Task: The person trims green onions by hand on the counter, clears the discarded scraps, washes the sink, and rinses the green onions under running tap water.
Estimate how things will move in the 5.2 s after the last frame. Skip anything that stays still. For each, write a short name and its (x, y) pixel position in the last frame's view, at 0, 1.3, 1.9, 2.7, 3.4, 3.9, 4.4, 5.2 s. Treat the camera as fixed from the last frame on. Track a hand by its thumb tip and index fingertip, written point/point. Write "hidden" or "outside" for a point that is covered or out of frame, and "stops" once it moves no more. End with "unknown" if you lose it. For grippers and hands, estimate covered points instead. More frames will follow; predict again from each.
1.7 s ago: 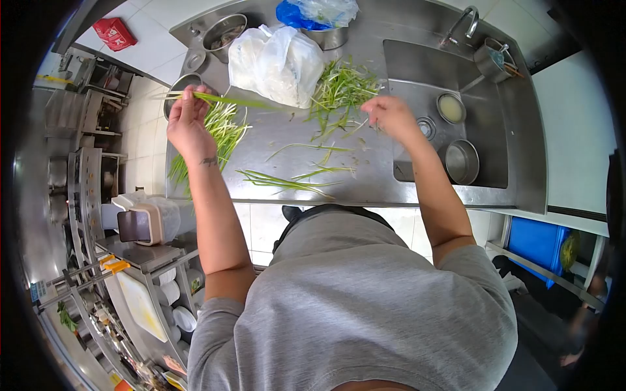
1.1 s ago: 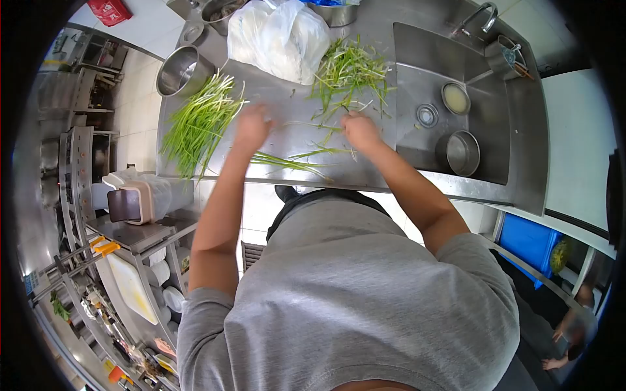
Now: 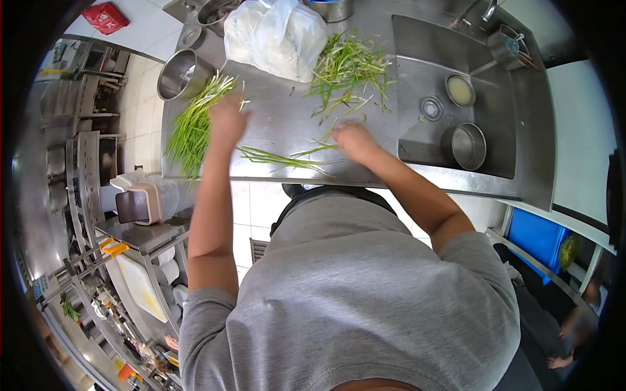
green onion stalk: (319, 149) (329, 110) (312, 95) hidden hidden hidden hidden hidden
small bunch of green onions: (279, 159) (279, 159) (279, 159) (279, 159) (282, 159) (331, 104) (310, 104) (268, 103)
left hand: (247, 110)/(241, 95) (323, 115)/(319, 114) (305, 105)/(310, 112) (280, 120)/(283, 120) (302, 166)/(304, 155) (319, 102)/(317, 102) (292, 102)/(292, 107) (262, 100)/(262, 103)
right hand: (338, 144)/(339, 141) (341, 107)/(339, 102) (359, 57)/(355, 55) (368, 48)/(364, 45) (363, 108)/(364, 96) (328, 108)/(330, 106) (361, 74)/(362, 67) (380, 50)/(380, 43)

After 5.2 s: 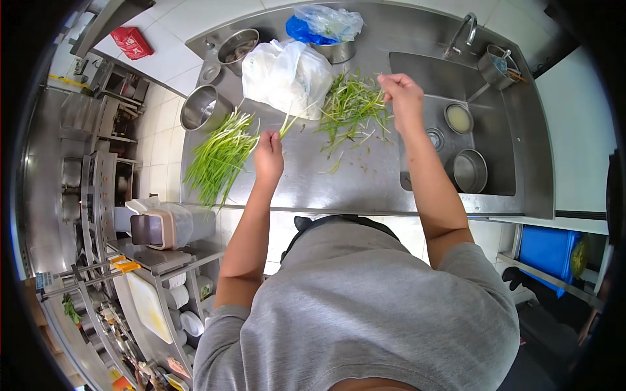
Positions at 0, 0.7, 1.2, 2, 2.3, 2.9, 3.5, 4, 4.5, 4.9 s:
small bunch of green onions: (283, 132) (309, 125) (294, 119) (320, 107) (330, 111) (373, 65) (348, 84) (354, 85) (335, 69) (310, 99)
left hand: (277, 134)/(276, 137) (305, 129)/(304, 132) (284, 126)/(286, 130) (297, 126)/(299, 131) (308, 115)/(310, 118) (302, 81)/(307, 79) (323, 70)/(324, 62) (338, 70)/(317, 37) (337, 78)/(341, 88) (305, 108)/(307, 119)
right hand: (375, 86)/(375, 80) (316, 127)/(316, 125) (362, 90)/(362, 79) (349, 67)/(348, 69) (321, 91)/(323, 92) (366, 35)/(364, 36) (337, 59)/(339, 57) (342, 65)/(343, 63) (345, 53)/(343, 54) (362, 50)/(359, 53)

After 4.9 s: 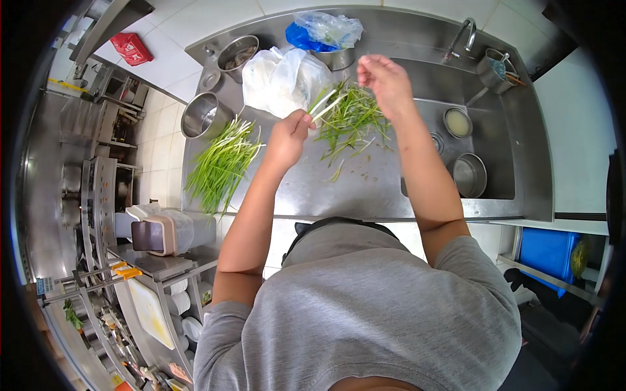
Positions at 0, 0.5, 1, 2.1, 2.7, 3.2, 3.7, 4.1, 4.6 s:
small bunch of green onions: (314, 113) (314, 130) (310, 130) (312, 129) (290, 122) (290, 106) (268, 109) (247, 114) (273, 135)
left hand: (307, 118)/(309, 128) (306, 132)/(303, 139) (303, 134)/(300, 141) (306, 132)/(304, 139) (293, 124)/(301, 132) (277, 95)/(282, 92) (223, 101)/(229, 95) (193, 113)/(198, 107) (268, 117)/(275, 116)
right hand: (364, 60)/(360, 63) (330, 119)/(327, 113) (331, 130)/(328, 124) (331, 122)/(330, 120) (353, 90)/(350, 85) (312, 122)/(306, 123) (353, 121)/(346, 115) (367, 116)/(365, 117) (277, 132)/(278, 127)

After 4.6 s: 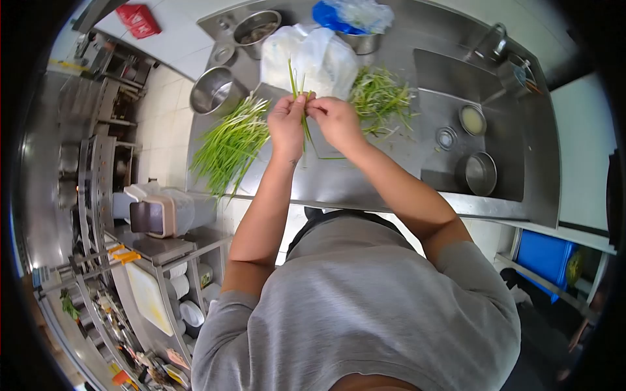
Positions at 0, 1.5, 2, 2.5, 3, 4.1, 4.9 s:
left hand: (299, 96)/(306, 95) (219, 124)/(220, 125) (216, 129)/(216, 127) (222, 128)/(222, 126) (195, 131)/(197, 131) (191, 151)/(195, 150) (291, 193)/(278, 167)
right hand: (308, 113)/(308, 107) (239, 121)/(237, 113) (229, 125)/(225, 122) (229, 129)/(230, 126) (214, 124)/(217, 122) (281, 131)/(281, 124) (332, 177)/(326, 165)

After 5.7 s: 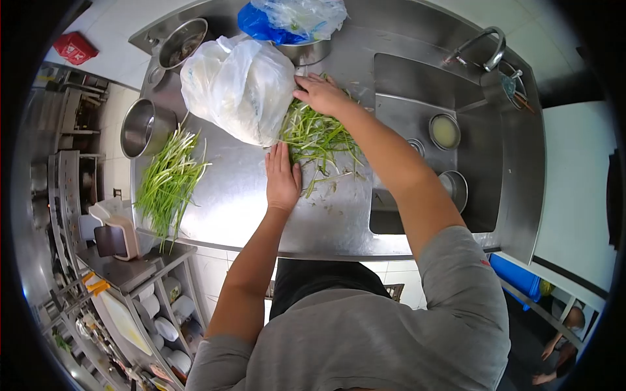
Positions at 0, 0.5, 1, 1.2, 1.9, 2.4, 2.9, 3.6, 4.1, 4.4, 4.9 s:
heap of green onion scraps: (319, 127) (328, 135) (351, 27) outside (305, 8) (296, 9) (295, 9) (295, 9) (296, 12) (290, 10) (296, 10)
right hand: (294, 97)/(296, 78) (312, 146)/(303, 130) (339, 25)/(344, 10) outside (293, 15)/(293, 11) outside (304, 86)/(313, 66) (317, 116)/(312, 107) (298, 28)/outside (293, 30)/(283, 12) (301, 33)/(291, 13)

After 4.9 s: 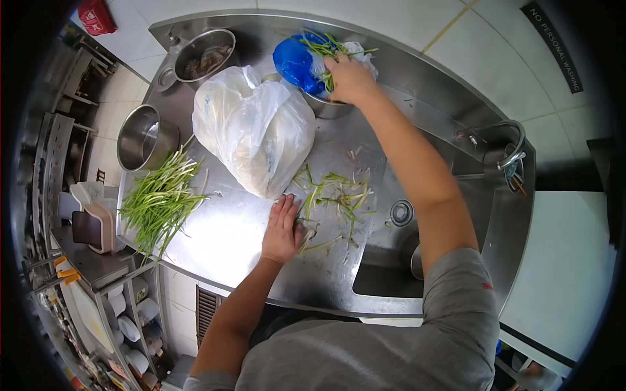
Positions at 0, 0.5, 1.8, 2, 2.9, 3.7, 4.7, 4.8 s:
heap of green onion scraps: (333, 55) (387, 28) (386, 92) (386, 92) (386, 92) (386, 92) hidden hidden
blue and clear plastic bags: (319, 62) (350, 36) (390, 104) (390, 104) (390, 104) (390, 104) hidden hidden
loose green onion peelings: (334, 197) (334, 197) (334, 197) (334, 197) (329, 219) (321, 236) (343, 230) (341, 232)
small steel pot: (417, 261) (417, 261) (417, 261) (417, 261) (417, 261) (417, 261) (429, 248) (433, 252)
left hand: (299, 225)/(296, 203) (297, 227)/(297, 204) (299, 225)/(298, 203) (300, 225)/(298, 203) (300, 194)/(281, 175) (310, 249)/(277, 221) (325, 226)/(312, 203) (321, 229)/(309, 205)
right hand: (333, 86)/(329, 60) (377, 35)/(377, 15) (347, 138)/(343, 126) (321, 167)/(331, 143) (362, 155)/(377, 141) (329, 223)/(328, 204) (443, 261)/(443, 254) (444, 265)/(443, 260)

